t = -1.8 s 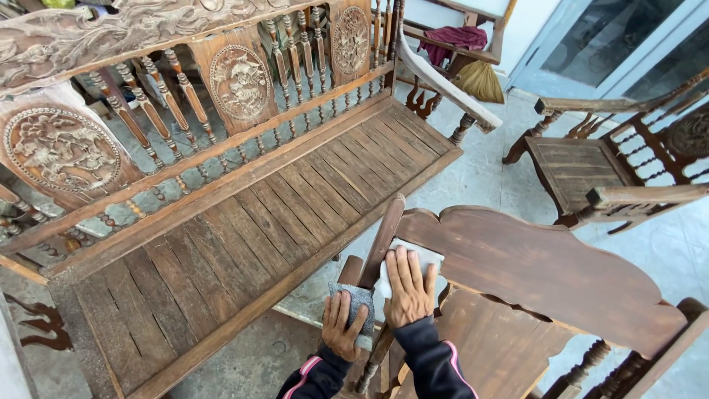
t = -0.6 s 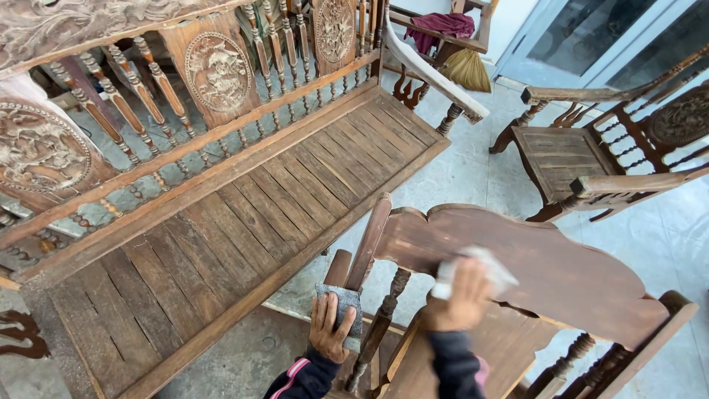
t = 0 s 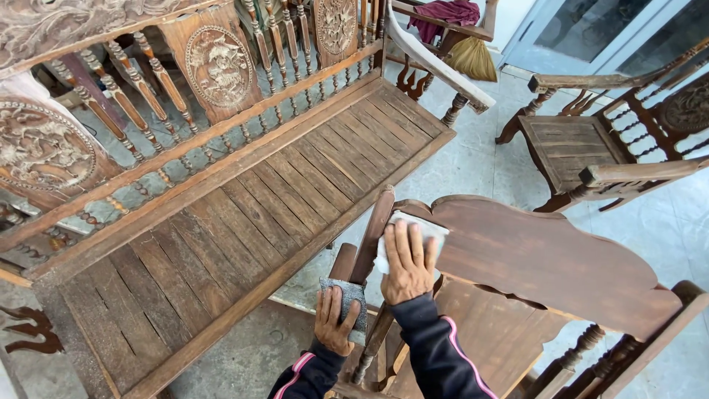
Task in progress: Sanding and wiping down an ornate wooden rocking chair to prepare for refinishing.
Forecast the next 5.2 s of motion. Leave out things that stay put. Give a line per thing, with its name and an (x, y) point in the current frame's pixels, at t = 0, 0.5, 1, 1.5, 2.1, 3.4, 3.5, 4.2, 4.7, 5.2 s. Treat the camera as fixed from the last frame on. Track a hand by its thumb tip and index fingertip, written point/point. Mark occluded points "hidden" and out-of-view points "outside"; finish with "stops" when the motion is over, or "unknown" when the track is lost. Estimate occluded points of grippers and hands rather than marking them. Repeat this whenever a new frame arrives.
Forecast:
wooden chair with scalloped top rail: (507, 301) (507, 300) (501, 311) (485, 306) (475, 310) (518, 297) (517, 293) (508, 302) (497, 305) (483, 301)
gray speckled sandpaper: (345, 300) (345, 302) (344, 304) (345, 300) (358, 294) (456, 212) (458, 211) (461, 215) (480, 269) (480, 255)
white folded sandpaper: (411, 242) (443, 225) (423, 228) (576, 281) (597, 307) (650, 276) (633, 298) (613, 297) (635, 324) (617, 381)
left hand: (357, 341)/(355, 302) (362, 338)/(356, 302) (358, 335)/(353, 303) (359, 336)/(354, 299) (376, 311)/(370, 282) (461, 237)/(471, 208) (462, 236)/(472, 208) (464, 238)/(479, 210) (471, 285)/(499, 258) (482, 274)/(510, 250)
right hand: (416, 270)/(403, 229) (431, 254)/(428, 211) (412, 254)/(409, 215) (531, 282)/(580, 268) (550, 304)/(596, 290) (626, 301)/(643, 274) (617, 318)/(631, 291) (566, 308)/(596, 286) (610, 343)/(635, 325) (614, 378)/(622, 369)

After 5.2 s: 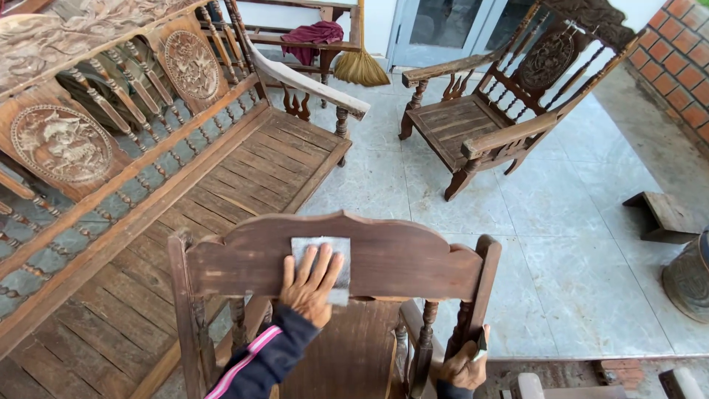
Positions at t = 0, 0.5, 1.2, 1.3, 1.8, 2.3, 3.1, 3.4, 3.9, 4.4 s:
gray speckled sandpaper: (321, 267) (326, 272) (340, 285) (410, 299) (328, 247) (343, 244) (437, 267) (307, 248) (339, 268) (397, 282)
left hand: (331, 285)/(346, 253) (349, 293)/(353, 261) (349, 303)/(368, 278) (396, 308)/(421, 288) (343, 269)/(355, 241) (357, 262)/(371, 231) (425, 283)/(442, 259) (332, 270)/(340, 237) (352, 285)/(341, 256) (384, 299)/(394, 277)

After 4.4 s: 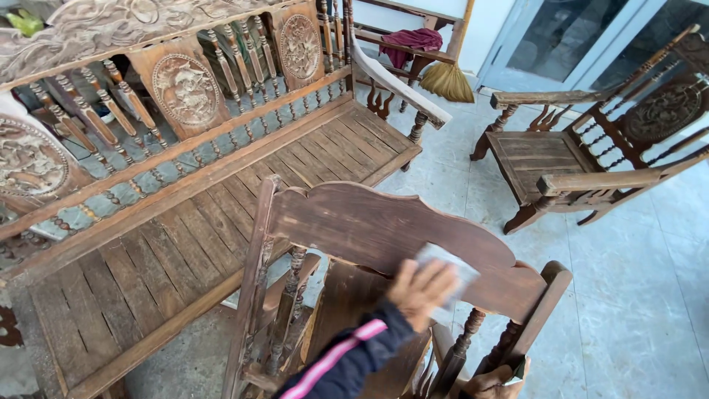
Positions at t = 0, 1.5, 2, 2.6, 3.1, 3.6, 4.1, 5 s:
gray speckled sandpaper: (445, 279) (385, 277) (310, 221) (431, 237) (329, 210) (297, 200) (245, 224) (238, 231)
white folded sandpaper: (516, 376) (514, 366) (517, 373) (521, 381) (511, 365) (535, 335) (309, 214) (511, 266)
left hand: (428, 292)/(445, 273) (399, 294)/(400, 268) (341, 241)/(332, 213) (440, 255)/(453, 228) (352, 225)/(347, 197) (298, 215)/(310, 189) (244, 226)/(244, 229) (240, 231)/(240, 235)
right hand: (513, 360)/(526, 352) (509, 355)/(526, 352) (511, 359)/(520, 348) (500, 354)/(516, 345) (507, 356)/(521, 346) (508, 370)/(534, 354) (314, 233)/(297, 201) (479, 266)/(501, 249)

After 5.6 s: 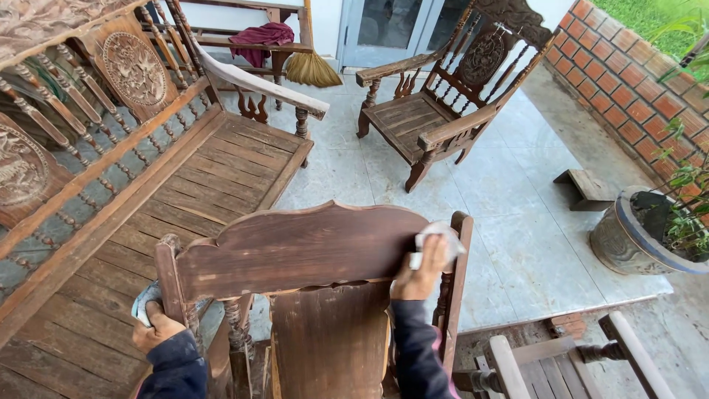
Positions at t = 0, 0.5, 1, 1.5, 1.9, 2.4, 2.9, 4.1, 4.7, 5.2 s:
wooden chair with scalloped top rail: (327, 301) (326, 301) (326, 300) (330, 297) (323, 301) (347, 304) (339, 302) (336, 302) stops
gray speckled sandpaper: (146, 301) (140, 305) (133, 308) (137, 307) (134, 311) (155, 300) (163, 300) (168, 298) (165, 301) (161, 298)
white folded sandpaper: (438, 245) (430, 247) (437, 243) (438, 258) (435, 246) (281, 278) (256, 268) (321, 256) (238, 272) (391, 282)
right hand: (415, 254)/(435, 235) (431, 262)/(423, 240) (441, 266)/(437, 241) (433, 278)/(439, 255) (434, 266)/(437, 245) (299, 296)/(279, 272) (274, 279)/(249, 259) (312, 288)/(306, 247) (246, 296)/(211, 271) (373, 298)/(380, 272)

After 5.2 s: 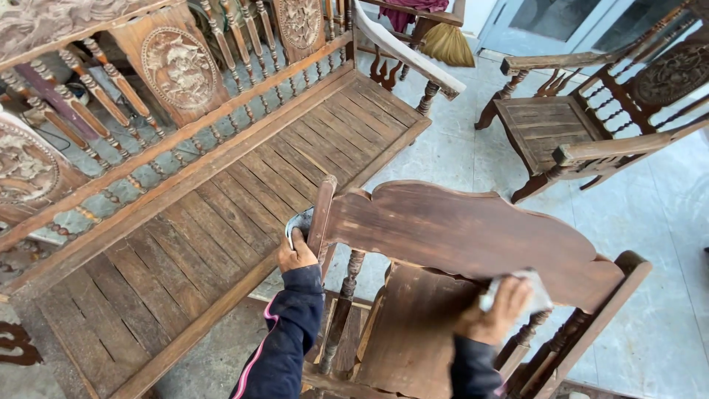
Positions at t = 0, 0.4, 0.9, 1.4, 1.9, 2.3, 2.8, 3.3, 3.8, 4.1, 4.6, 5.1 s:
wooden chair with scalloped top rail: (449, 288) (447, 293) (441, 296) (453, 290) (485, 295) (479, 291) (470, 291) (474, 293) (477, 300) (472, 299) (463, 309) (520, 302)
gray speckled sandpaper: (298, 225) (297, 228) (286, 226) (460, 218) (479, 209) (470, 214) (470, 214) (470, 216) (475, 213) (481, 216) (483, 222) (489, 212)
white folded sandpaper: (517, 293) (458, 283) (427, 268) (564, 386) (641, 287) (620, 315) (577, 357) (579, 377) (587, 345) (556, 393) outside (612, 350)
left hand: (297, 231)/(294, 234) (295, 231)/(293, 229) (290, 227)/(290, 226) (469, 241)/(483, 216) (491, 234)/(507, 208) (473, 242)/(498, 214) (471, 243)/(500, 215) (478, 240)/(498, 215) (478, 239)/(502, 213) (486, 240)/(507, 214) (489, 253)/(502, 222) (491, 242)/(509, 215)
right hand: (488, 301)/(511, 279) (449, 301)/(446, 270) (428, 289)/(425, 257) outside/(571, 380) (610, 303)/(635, 272) (594, 334)/(613, 303) (560, 368)/(572, 345) (558, 380)/(575, 358) (559, 355)/(578, 330) outside/(545, 379) outside (604, 364)/(618, 339)

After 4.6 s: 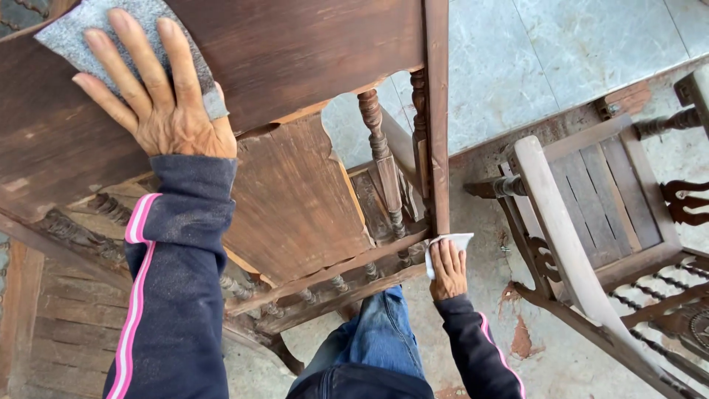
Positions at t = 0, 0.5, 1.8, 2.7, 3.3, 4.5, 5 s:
wooden chair with scalloped top rail: (271, 172) (267, 144) (273, 109) (278, 130) (279, 136) (277, 129) (272, 122)
gray speckled sandpaper: (131, 53) (107, 30) (81, 17) (89, 23) (88, 21) (89, 16) (88, 11)
white folded sandpaper: (448, 252) (447, 120) (446, 111) (436, 140) (442, 168) (451, 175) (449, 175)
left hand: (210, 91)/(166, 28) (195, 73)/(148, 11) (171, 56)/(96, 6) (178, 61)/(100, 15) (184, 67)/(107, 17) (177, 61)/(105, 16) (170, 58)/(95, 11)
right hand: (441, 268)/(434, 243) (443, 143)/(449, 101) (451, 130)/(436, 95) (447, 145)/(429, 122) (462, 152)/(433, 150) (447, 183)/(438, 169) (446, 176)/(434, 178)

